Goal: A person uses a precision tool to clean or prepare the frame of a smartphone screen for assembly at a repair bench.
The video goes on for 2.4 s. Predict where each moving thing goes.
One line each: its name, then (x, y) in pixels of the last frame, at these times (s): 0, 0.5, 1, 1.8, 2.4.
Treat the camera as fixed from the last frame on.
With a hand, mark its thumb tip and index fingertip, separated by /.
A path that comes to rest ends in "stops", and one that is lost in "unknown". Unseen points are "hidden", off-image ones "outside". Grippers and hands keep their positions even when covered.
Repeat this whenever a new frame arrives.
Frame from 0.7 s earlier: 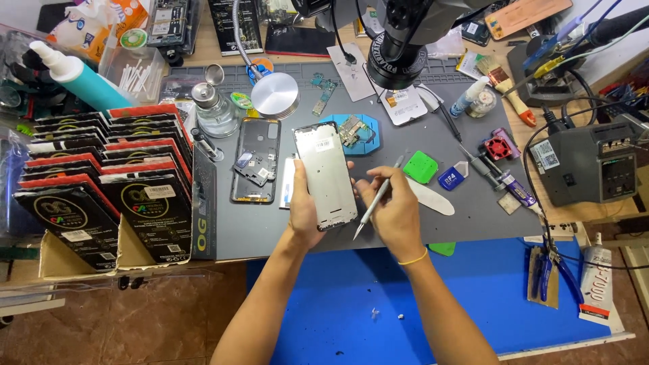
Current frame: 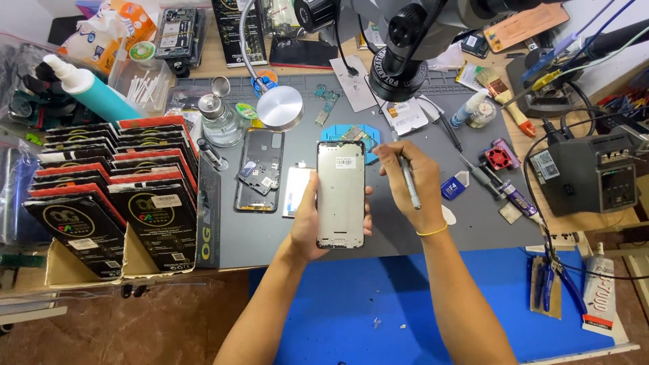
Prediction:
metal precision knife: (408, 179) (414, 159) stops
left hand: (316, 170)/(369, 182) (318, 172)/(375, 207) (320, 171)/(375, 209) (322, 171)/(376, 211) (325, 171)/(378, 213)

